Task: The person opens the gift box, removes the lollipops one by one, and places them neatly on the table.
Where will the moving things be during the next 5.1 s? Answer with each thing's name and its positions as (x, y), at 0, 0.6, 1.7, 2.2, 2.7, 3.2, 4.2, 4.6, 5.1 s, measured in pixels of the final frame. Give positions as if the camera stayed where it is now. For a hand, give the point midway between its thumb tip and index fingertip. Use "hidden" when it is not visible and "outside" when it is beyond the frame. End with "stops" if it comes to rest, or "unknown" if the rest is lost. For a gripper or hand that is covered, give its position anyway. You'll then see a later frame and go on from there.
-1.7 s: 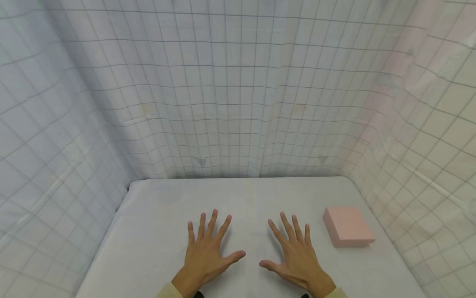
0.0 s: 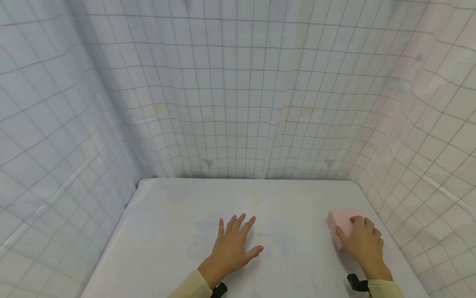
pink gift box lid: (347, 226) (325, 228) (300, 235) (290, 237) (276, 240) (264, 244) (260, 246) stops
pink gift box base: (339, 243) (317, 245) (299, 256) (289, 257) (281, 265) (272, 271) (270, 277) (273, 278) (277, 274)
left hand: (251, 232) (269, 236) (280, 243) (269, 245) (255, 250) (242, 249) stops
right hand: (337, 222) (313, 228) (286, 241) (276, 243) (263, 248) (251, 254) (263, 246) stops

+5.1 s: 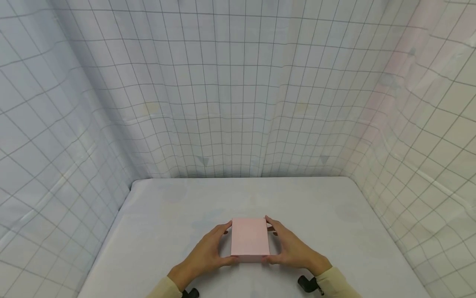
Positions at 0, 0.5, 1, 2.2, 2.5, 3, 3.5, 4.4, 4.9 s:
pink gift box lid: (250, 237) (250, 236) (250, 234) (244, 225) (239, 222) (234, 214) (224, 210) (206, 211) (201, 221)
left hand: (230, 239) (230, 238) (229, 236) (222, 226) (217, 223) (212, 215) (201, 211) (187, 219) (181, 228)
right hand: (255, 236) (255, 235) (256, 233) (251, 225) (247, 221) (242, 214) (232, 212) (215, 222) (209, 236)

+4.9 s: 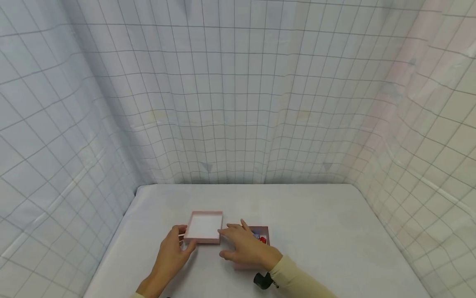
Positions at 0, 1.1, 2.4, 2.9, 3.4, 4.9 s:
yellow-orange lollipop: hidden (251, 247) (251, 252) (252, 248) (254, 238) (277, 220)
left hand: (185, 233) (231, 238) (238, 242) stops
right hand: (212, 242) (236, 234) (242, 256) (243, 252) (246, 240) (268, 222)

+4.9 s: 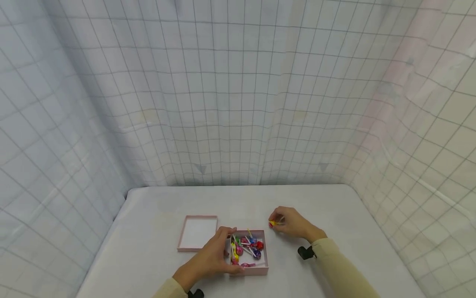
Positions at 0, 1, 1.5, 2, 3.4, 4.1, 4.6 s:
pink lollipop: (248, 265) (248, 265) (248, 265) (248, 265) (242, 256) (240, 243) (246, 239)
right hand: (264, 225) (258, 225) (240, 242) (235, 262) (234, 256) (233, 243) (237, 239)

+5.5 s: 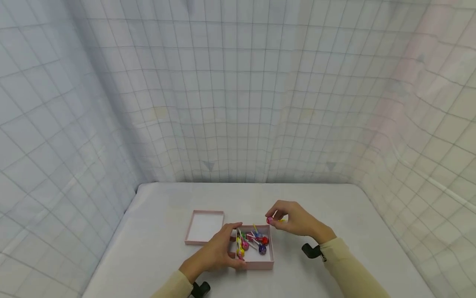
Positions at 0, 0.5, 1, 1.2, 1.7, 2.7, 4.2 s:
pink lollipop: (270, 219) (278, 223) (279, 228) (279, 229) (279, 228) hidden hidden
right hand: (262, 220) (270, 223) (270, 228) (270, 230) (271, 229) (262, 225) (235, 252)

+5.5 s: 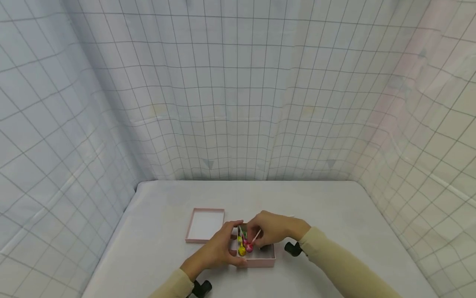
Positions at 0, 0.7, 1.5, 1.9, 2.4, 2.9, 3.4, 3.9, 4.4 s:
pink lollipop: (250, 247) (259, 236) (277, 225) (280, 227) (281, 234) stops
right hand: (245, 243) (255, 235) (274, 226) (278, 229) (278, 234) (277, 234) (277, 234) stops

